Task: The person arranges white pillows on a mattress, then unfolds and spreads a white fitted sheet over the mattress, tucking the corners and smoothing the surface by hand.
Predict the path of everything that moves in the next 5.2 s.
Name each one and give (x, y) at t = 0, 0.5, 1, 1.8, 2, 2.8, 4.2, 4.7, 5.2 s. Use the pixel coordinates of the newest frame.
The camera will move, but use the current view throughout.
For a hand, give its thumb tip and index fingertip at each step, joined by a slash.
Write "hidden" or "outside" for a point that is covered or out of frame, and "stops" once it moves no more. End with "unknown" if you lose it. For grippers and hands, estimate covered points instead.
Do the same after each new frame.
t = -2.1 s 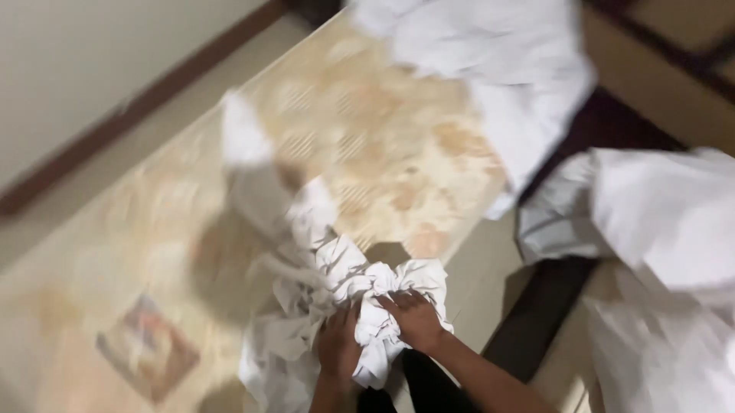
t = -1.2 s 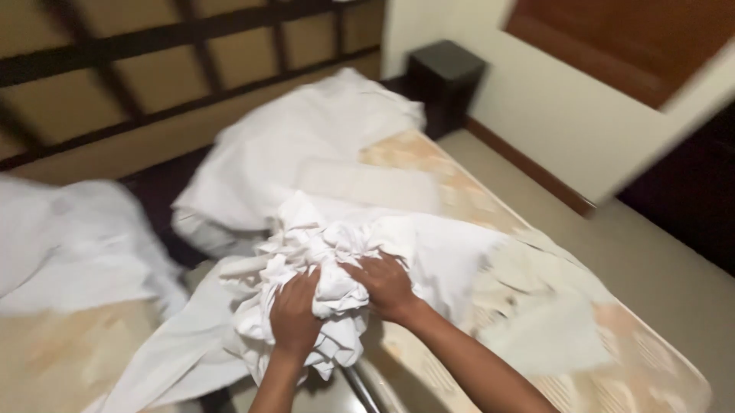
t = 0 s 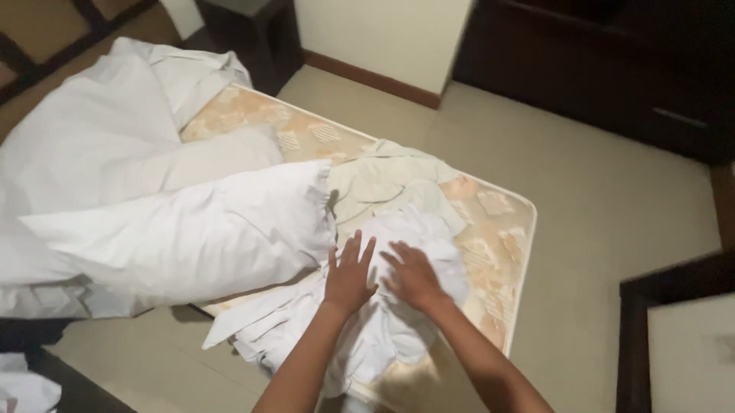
white fitted sheet: (23, 388) (23, 388) (23, 388) (23, 388) (23, 388) (23, 388) outside outside outside
left hand: (377, 292)/(372, 241) (238, 323)/(203, 290) outside outside outside outside outside outside outside
right hand: (386, 280)/(383, 253) (241, 315)/(215, 291) outside outside outside outside outside outside outside

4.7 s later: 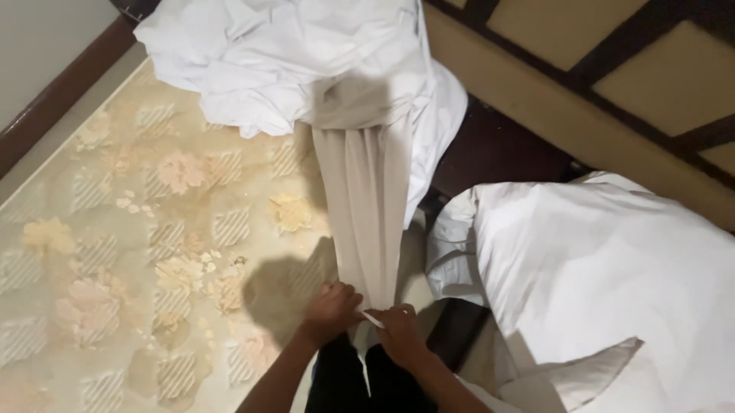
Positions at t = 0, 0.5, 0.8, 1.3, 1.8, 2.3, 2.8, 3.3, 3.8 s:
white fitted sheet: (339, 98) (334, 113) (339, 134) (342, 172) (325, 190) (325, 194) (335, 216) (325, 239) (324, 242)
left hand: (366, 316)/(357, 305) (328, 378)/(328, 373) outside outside outside outside outside outside outside
right hand: (377, 327)/(366, 313) outside/(359, 391) outside outside outside outside outside outside outside

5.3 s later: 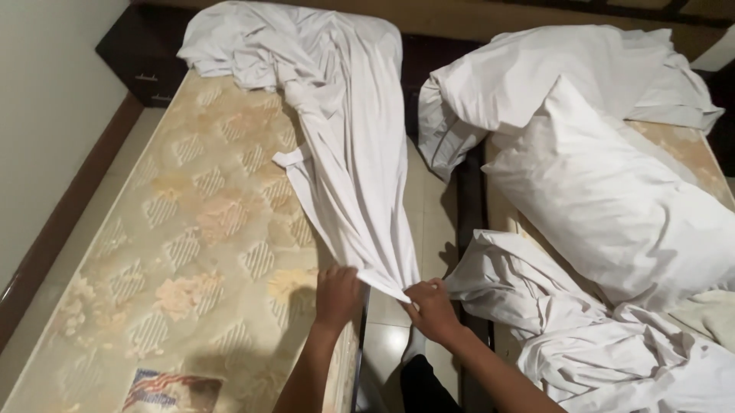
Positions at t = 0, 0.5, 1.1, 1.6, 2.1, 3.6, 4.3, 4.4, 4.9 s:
white fitted sheet: (339, 115) (331, 118) (320, 118) (326, 145) (353, 159) (306, 391) outside outside outside
left hand: (359, 279)/(359, 273) (365, 329)/(356, 328) (338, 288)/(342, 271) (353, 346)/(346, 353) outside/(383, 406) outside outside outside outside
right hand: (403, 303)/(403, 296) (373, 329)/(369, 321) (388, 321)/(388, 316) (399, 322)/(394, 303) (398, 403)/(380, 391) outside outside outside outside

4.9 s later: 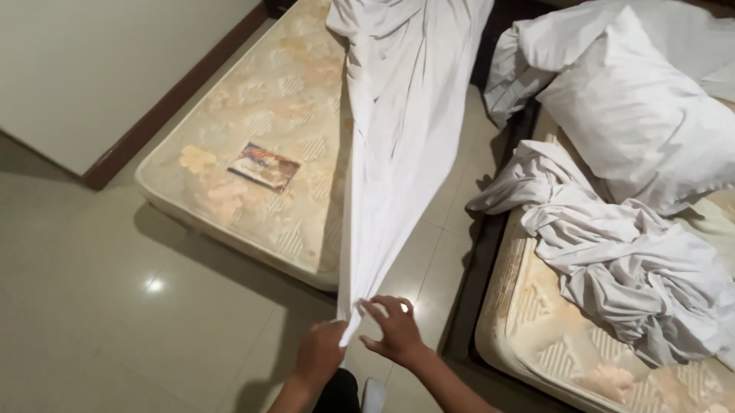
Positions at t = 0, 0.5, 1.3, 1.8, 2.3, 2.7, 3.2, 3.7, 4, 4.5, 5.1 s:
white fitted sheet: (408, 109) (414, 137) (386, 133) (348, 144) (320, 163) (313, 150) (311, 146) (304, 161) (299, 149) (317, 117) (310, 129)
left hand: (342, 340)/(345, 324) (371, 332)/(357, 293) (359, 313)/(349, 281) (341, 351)/(333, 309) (252, 356)/(257, 342) (253, 379)/(247, 362) (289, 303)/(284, 308) (220, 367)/(217, 376) (224, 391)/(212, 407) (217, 347)/(211, 351) (202, 306)/(194, 313)
right hand: (365, 337)/(362, 303) (423, 334)/(407, 316) (397, 354)/(376, 333) (352, 351)/(330, 331) (332, 360)/(324, 333) (294, 365)/(270, 349) (290, 388)/(267, 372) (289, 357)/(281, 325) (232, 310)/(249, 299) (261, 250)/(271, 249) (242, 253)/(262, 253)

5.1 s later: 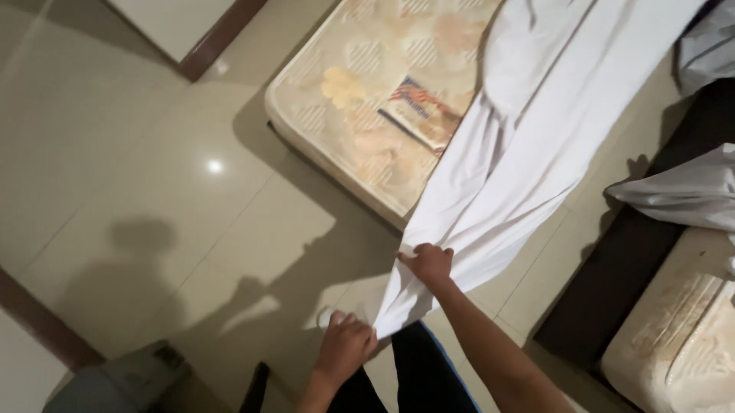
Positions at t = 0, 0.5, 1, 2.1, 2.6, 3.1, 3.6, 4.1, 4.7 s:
white fitted sheet: (534, 120) (512, 160) (506, 189) (515, 165) (508, 167) (513, 161) (517, 159) (536, 144) (510, 149)
left hand: (375, 333)/(366, 341) (373, 344)/(366, 350) (366, 287)/(366, 293) (358, 342)/(359, 344) (375, 265)/(370, 261) (383, 297)/(373, 307) (390, 342)/(377, 351) (441, 272)/(439, 280) (330, 327)/(331, 326)
right hand: (398, 255)/(415, 256) (400, 286)/(415, 284) (389, 319)/(388, 326) (373, 277)/(396, 268) (378, 332)/(384, 346) (402, 334)/(408, 341) (402, 286)/(407, 293) (426, 361)/(431, 369) (376, 314)/(381, 312)

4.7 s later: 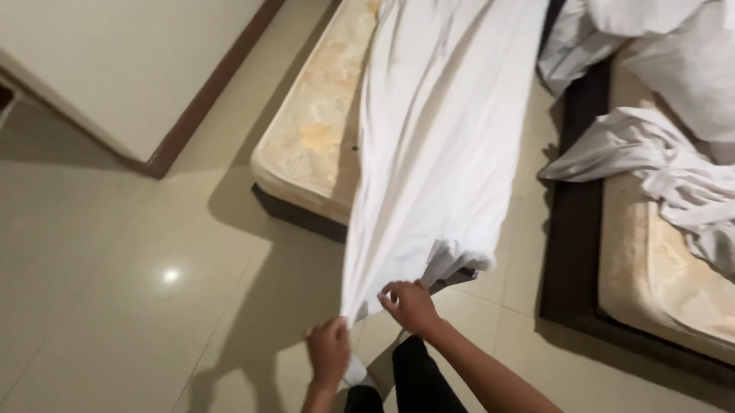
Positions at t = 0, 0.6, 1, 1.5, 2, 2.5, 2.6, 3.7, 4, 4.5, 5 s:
white fitted sheet: (442, 138) (437, 124) (436, 113) (412, 126) (426, 123) (422, 83) (422, 75) (367, 61) (337, 31) (331, 36) (331, 41)
left hand: (343, 323)/(344, 323) (364, 267)/(372, 279) (398, 252)/(400, 255) (331, 309)/(331, 322) (356, 255)/(364, 269) (330, 225)/(328, 236) (329, 221)/(326, 232) (319, 193)/(323, 181) (307, 192)/(318, 161) (281, 131)/(275, 133) (271, 112)/(267, 127)
right hand: (379, 297)/(384, 297) (401, 277)/(407, 286) (409, 289)/(417, 302) (343, 305)/(335, 283) (390, 300)/(380, 294) (358, 219)/(356, 211) (328, 190)/(337, 191) (334, 163)/(339, 173) (321, 148)/(325, 155) (307, 167)/(324, 156) (267, 155)/(274, 143)

